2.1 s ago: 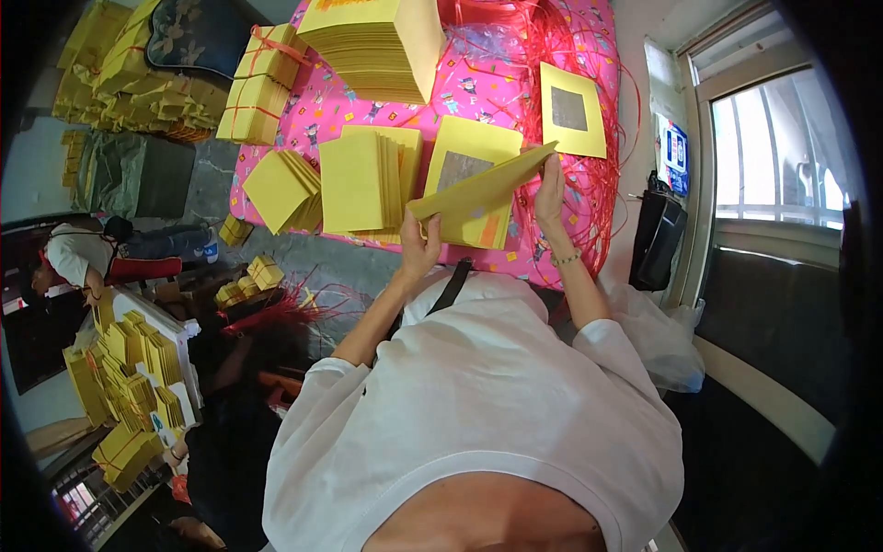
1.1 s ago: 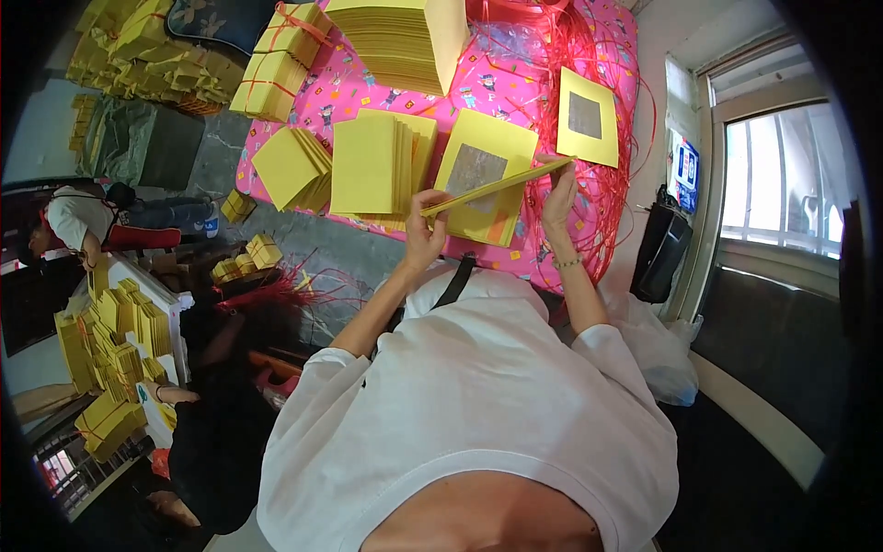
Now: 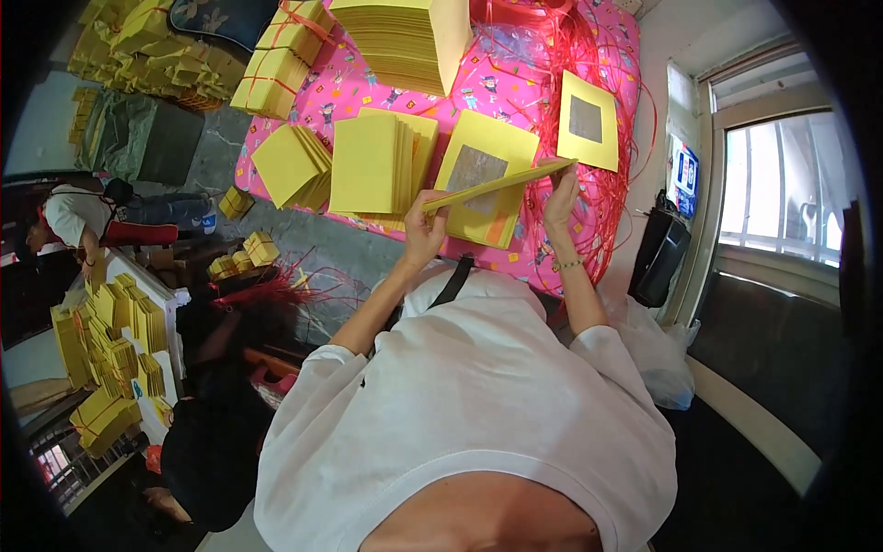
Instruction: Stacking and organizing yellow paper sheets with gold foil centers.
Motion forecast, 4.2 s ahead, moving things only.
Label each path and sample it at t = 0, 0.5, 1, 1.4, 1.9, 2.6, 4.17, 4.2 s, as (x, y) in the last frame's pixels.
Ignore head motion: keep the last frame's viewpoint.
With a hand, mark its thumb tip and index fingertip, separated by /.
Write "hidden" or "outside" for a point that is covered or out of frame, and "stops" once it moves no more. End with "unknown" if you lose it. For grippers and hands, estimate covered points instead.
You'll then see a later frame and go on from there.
thin sheaf of yellow paper sheets: (498, 185) (497, 190) (495, 187) (495, 185) (498, 187) (519, 214) (502, 184) (502, 184)
left hand: (446, 206)/(446, 199) (448, 207)/(445, 198) (444, 205)/(441, 197) (445, 201)/(444, 192) (459, 196)/(461, 174) (501, 214)/(504, 184) (490, 188)/(481, 154) (490, 186)/(481, 153)
right hand: (571, 169)/(549, 158) (572, 171)/(547, 163) (571, 171)/(549, 160) (577, 165)/(554, 162) (581, 158)/(556, 167) (540, 166)/(513, 169) (517, 183)/(508, 173) (516, 180)/(507, 172)

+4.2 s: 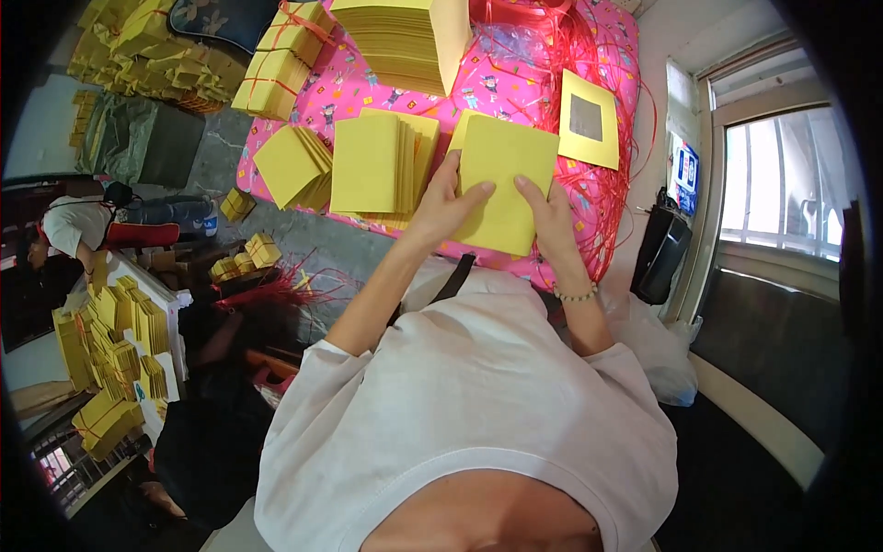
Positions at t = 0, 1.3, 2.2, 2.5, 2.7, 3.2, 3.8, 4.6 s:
thin sheaf of yellow paper sheets: (505, 182) (485, 198) (425, 221) (401, 225) (386, 219) (361, 226) (360, 166) (381, 160)
left hand: (493, 184)/(484, 152) (465, 197)/(459, 168) (411, 228)/(393, 198) (389, 232)/(370, 204) (374, 223)/(357, 198) (350, 226)/(339, 194) (357, 163)/(354, 145) (377, 164)/(354, 147)
right hand: (519, 179)/(509, 170) (518, 160)/(503, 155) (460, 231)/(456, 237) (446, 244)/(447, 251) (437, 242)/(434, 242) (413, 200)/(412, 205) (396, 141)/(403, 141) (415, 142)/(433, 134)

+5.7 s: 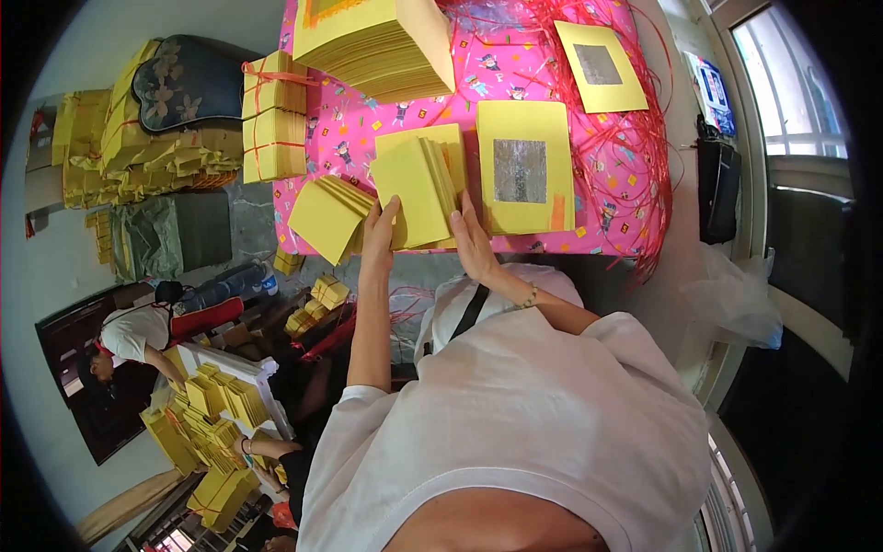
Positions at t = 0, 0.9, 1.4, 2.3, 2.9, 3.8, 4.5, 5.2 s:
stack of folded yellow paper: (328, 217) (328, 217) (328, 217) (328, 217) (328, 217) (328, 217) (352, 211) (363, 210)
left hand: (395, 197)/(395, 192) (389, 203)/(392, 205) (393, 205)/(395, 205) (402, 127)/(402, 143) (403, 126)/(395, 136) (300, 151)/(294, 143) (336, 216)/(345, 218) (345, 217)/(352, 215)
right hand: (457, 213)/(469, 193) (458, 233)/(470, 215) (452, 241)/(466, 217) (454, 257)/(450, 244) (452, 260)/(446, 246) (442, 285)/(441, 282) (332, 203)/(361, 185) (344, 209)/(360, 204)

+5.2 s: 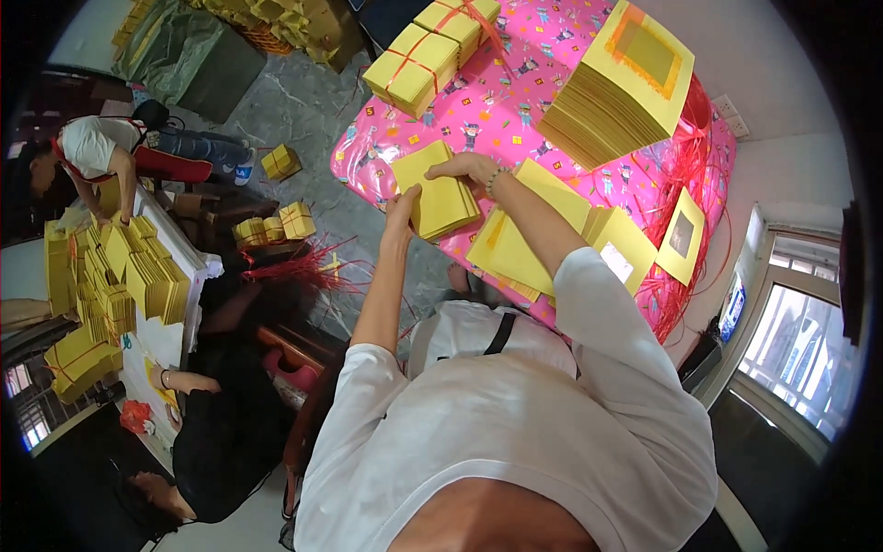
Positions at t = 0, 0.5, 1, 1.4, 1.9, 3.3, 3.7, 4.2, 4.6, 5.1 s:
stack of folded yellow paper: (435, 190) (417, 189) (474, 233) (614, 290) (612, 276) (594, 279) (620, 277) (597, 300) (557, 330) (510, 235)
left hand: (416, 185)/(417, 186) (392, 190)/(395, 185) (472, 268)/(432, 205) (601, 320)/(590, 266) (602, 298)/(598, 247) (577, 300)/(577, 253) (615, 308)/(611, 271) (572, 298)/(541, 229) (552, 347)/(561, 219) (505, 249)/(495, 199)
right hand: (426, 179)/(436, 184) (411, 182)/(420, 169) (499, 266)/(523, 192) (617, 331)/(647, 273) (612, 313)/(642, 264) (602, 316)/(650, 269) (625, 327)/(664, 267) (619, 324)/(622, 259) (569, 348)/(542, 296) (593, 218)/(575, 163)

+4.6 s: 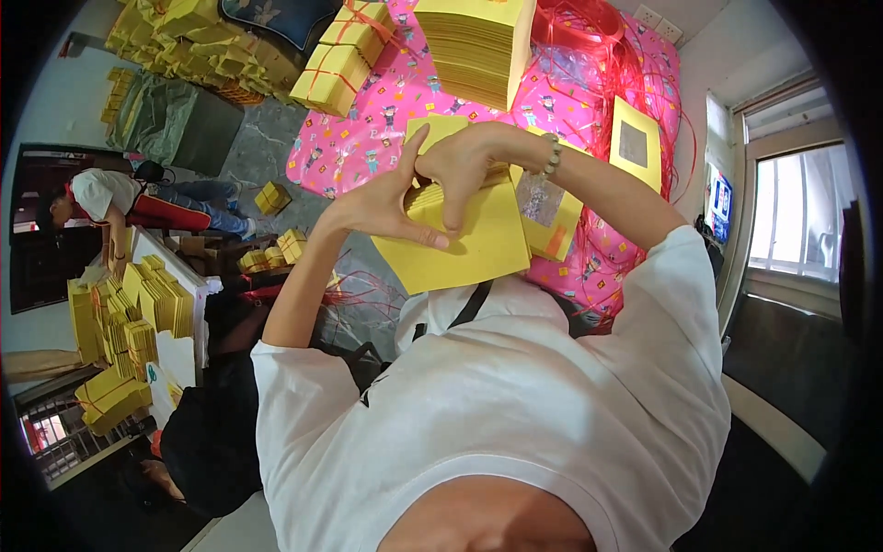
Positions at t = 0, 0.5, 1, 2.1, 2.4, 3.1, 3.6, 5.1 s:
stack of folded yellow paper: (462, 237) (406, 170) (424, 160) (427, 165) (423, 165) (412, 168) (448, 161) (551, 175)
thick stack of folded yellow paper: (436, 131) (436, 131) (436, 131) (436, 131) (436, 131) (474, 168) (520, 162) (563, 226)
left hand: (442, 245)/(421, 131) (383, 173)/(385, 146) (401, 162)/(409, 161) (415, 168)/(408, 164) (409, 166)/(412, 169) (398, 170)/(407, 170) (432, 159)/(440, 156) (504, 133)/(528, 138)
right hand: (458, 239)/(436, 208) (429, 112)/(427, 87) (466, 130)/(478, 124) (471, 161)/(481, 155) (468, 162)/(480, 164) (453, 159)/(470, 159) (500, 153)/(508, 156) (598, 176)/(584, 158)

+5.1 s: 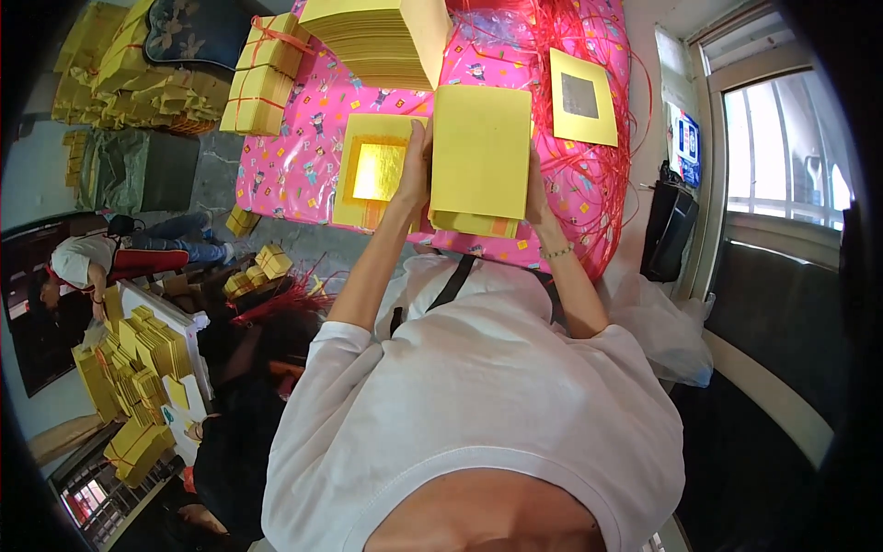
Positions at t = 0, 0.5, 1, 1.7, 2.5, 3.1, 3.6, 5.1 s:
stack of folded yellow paper: (480, 152) (491, 151) (492, 152) (490, 149) (496, 150) (488, 150) (458, 142) (439, 147)
thick stack of folded yellow paper: (479, 217) hidden hidden hidden hidden hidden (501, 171) (492, 177)
left hand: (416, 122)/(450, 117) (433, 123)/(456, 115) (437, 119)/(458, 111) (432, 122)/(458, 114) (439, 129)/(462, 120) (439, 128)/(466, 122) (446, 139)/(455, 132) (410, 115)/(424, 113)
right hand: (532, 142)/(517, 124) (531, 152)/(512, 134) (533, 149)/(516, 131) (533, 145)/(521, 123) (529, 162)/(515, 138) (531, 140)/(516, 121) (523, 136)/(518, 114) (501, 135)/(498, 132)

